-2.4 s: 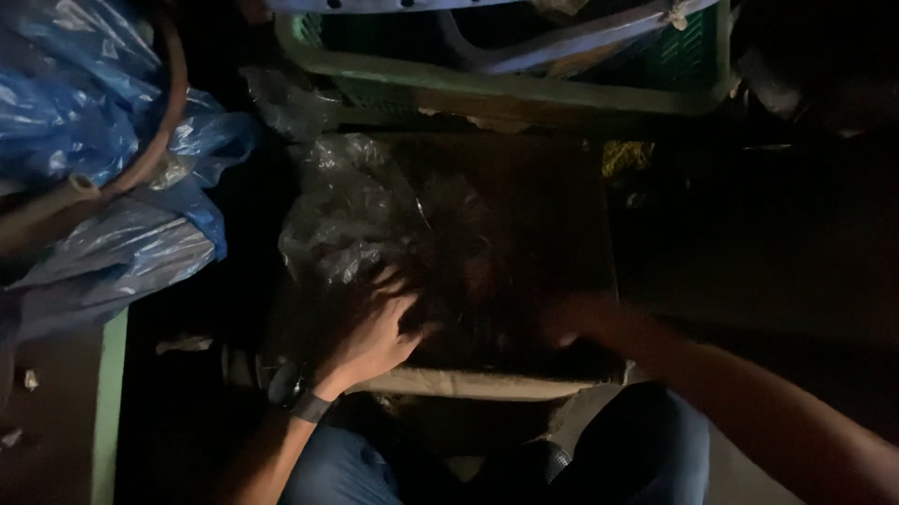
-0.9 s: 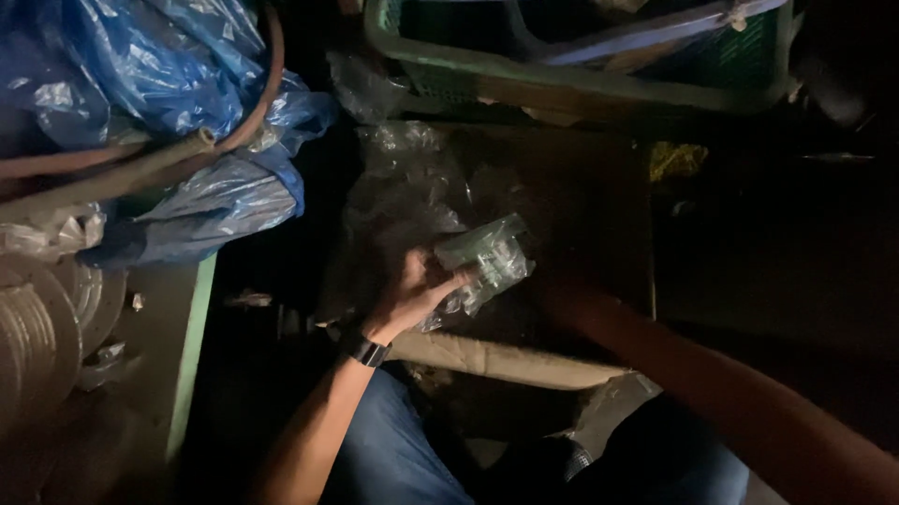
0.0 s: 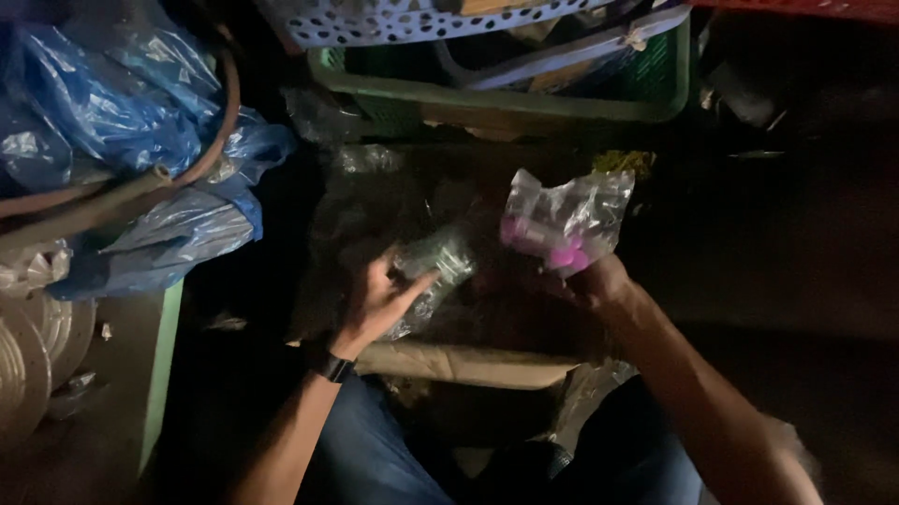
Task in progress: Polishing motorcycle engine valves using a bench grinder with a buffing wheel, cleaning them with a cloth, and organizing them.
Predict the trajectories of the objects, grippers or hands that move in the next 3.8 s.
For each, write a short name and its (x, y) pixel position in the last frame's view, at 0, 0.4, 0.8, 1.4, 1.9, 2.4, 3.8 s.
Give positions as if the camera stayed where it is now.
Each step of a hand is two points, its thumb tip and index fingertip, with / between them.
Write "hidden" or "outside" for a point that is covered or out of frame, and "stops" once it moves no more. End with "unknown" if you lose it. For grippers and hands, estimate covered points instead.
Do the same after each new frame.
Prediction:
small clear packet of metal parts: (435, 267) (497, 303) hidden hidden hidden hidden hidden
clear bag of pink-capped parts: (565, 224) (569, 219) (508, 299) hidden hidden hidden hidden
large crumpled clear plastic bag: (368, 217) (368, 217) (368, 217) (362, 218) (363, 205) (379, 232) (352, 242)
left hand: (433, 275)/(423, 256) (487, 319)/(469, 267) (434, 294)/(431, 251) (406, 282)/(380, 243) (403, 232)/(407, 209) (374, 242)/(371, 235) (448, 276)/(452, 262)
right hand: (565, 240)/(554, 250) (585, 250)/(542, 241) (533, 258)/(527, 263) (452, 289)/(455, 284) (405, 287)/(410, 279) (443, 326)/(447, 321) (488, 285)/(477, 284)

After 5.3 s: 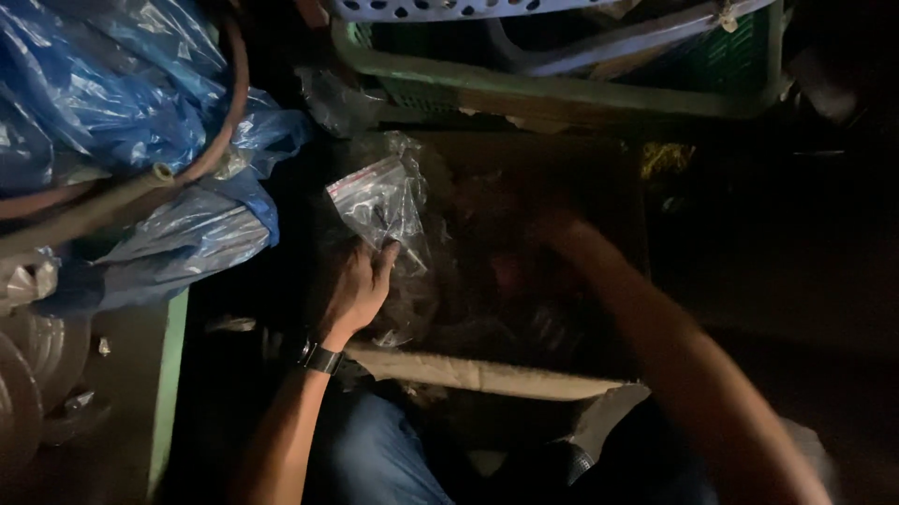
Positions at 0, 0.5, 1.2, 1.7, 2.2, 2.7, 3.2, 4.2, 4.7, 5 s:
marked zip bag with red seal strip: (379, 210) (377, 206) (375, 207) (377, 207) (360, 211) (356, 206) (330, 205) (425, 264) (474, 332) (480, 351)
whitish parts bag with red label: hidden hidden hidden hidden (500, 253) (494, 261) (504, 270) (480, 303) (470, 324) (464, 309)
left hand: (392, 249)/(384, 246) (393, 247)/(380, 239) (392, 254)/(380, 243) (392, 252)/(383, 245) (381, 255)/(372, 251) (373, 253)/(362, 252) (357, 251)/(350, 243) (486, 332)/(476, 307) (432, 309)/(490, 324) (436, 300)/(501, 346)
right hand: (594, 229)/(594, 224) (594, 233)/(592, 227) (577, 234)/(573, 226) (563, 224)/(556, 211) (548, 231)/(536, 215) (537, 252)/(542, 237) (555, 263)/(546, 253) (542, 268)/(530, 260) (566, 279)/(537, 233) (502, 310)/(493, 284)

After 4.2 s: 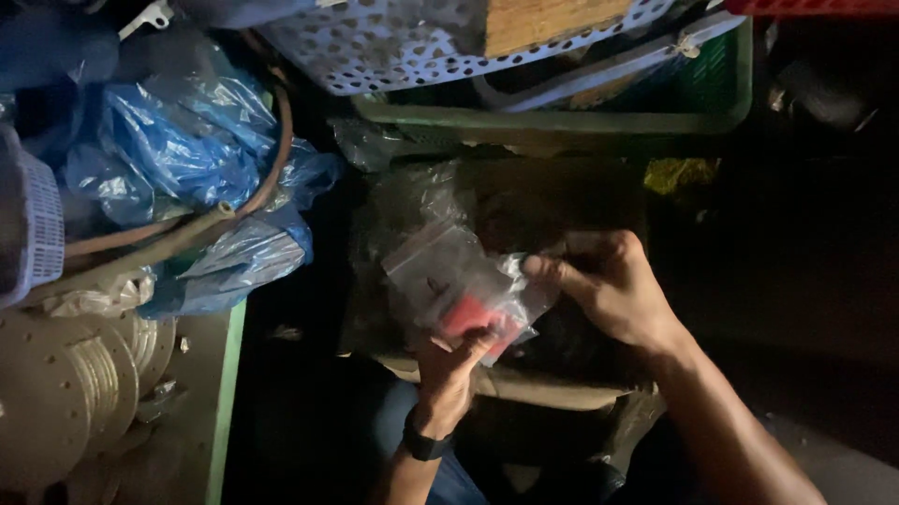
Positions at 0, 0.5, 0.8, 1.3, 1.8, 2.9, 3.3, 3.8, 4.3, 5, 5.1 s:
marked zip bag with red seal strip: (438, 274) (476, 332) (491, 355) (502, 343) (466, 252) (436, 268) (407, 254) (424, 251) (423, 251) (389, 269) (388, 270)
whitish parts bag with red label: (489, 309) (478, 327) (473, 314) (477, 289) (504, 283) (525, 196) (525, 196) hidden hidden hidden hidden
small clear packet with red and white contents: hidden hidden hidden hidden hidden (527, 281) (539, 272) (468, 298) (472, 294) (552, 228) (559, 213)
left hand: (495, 336)/(487, 313) (438, 311)/(491, 325) (450, 306)/(510, 349) (452, 296)/(495, 293) (427, 292)/(454, 293) (448, 287)/(445, 274) (437, 284)/(424, 268) (468, 326)/(443, 269) (471, 322)/(460, 292) (412, 290)/(408, 283) (413, 291)/(413, 294)
right hand: (533, 270)/(526, 264) (539, 275)/(515, 236) (491, 308)/(486, 286) (507, 279)/(501, 276) (532, 303)/(521, 277) (557, 261)/(562, 252) (558, 276)/(568, 270) (536, 306)/(513, 217) (532, 300)/(521, 220) (596, 228)/(580, 174) (601, 209)/(587, 169)

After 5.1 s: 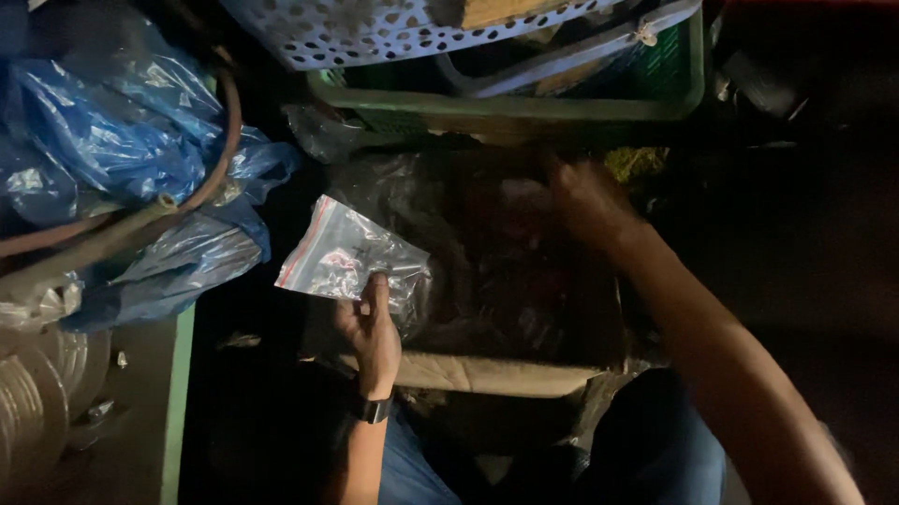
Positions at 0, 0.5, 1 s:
marked zip bag with red seal strip: (353, 261) (336, 268) (282, 299)
small clear packet with red and white contents: (523, 199) (500, 185) (500, 185)
left hand: (380, 282)/(380, 286) (360, 283)/(344, 271) (323, 298)/(299, 291)
right hand: (562, 193)/(548, 154) (543, 219)/(555, 231) (386, 276)/(392, 247)

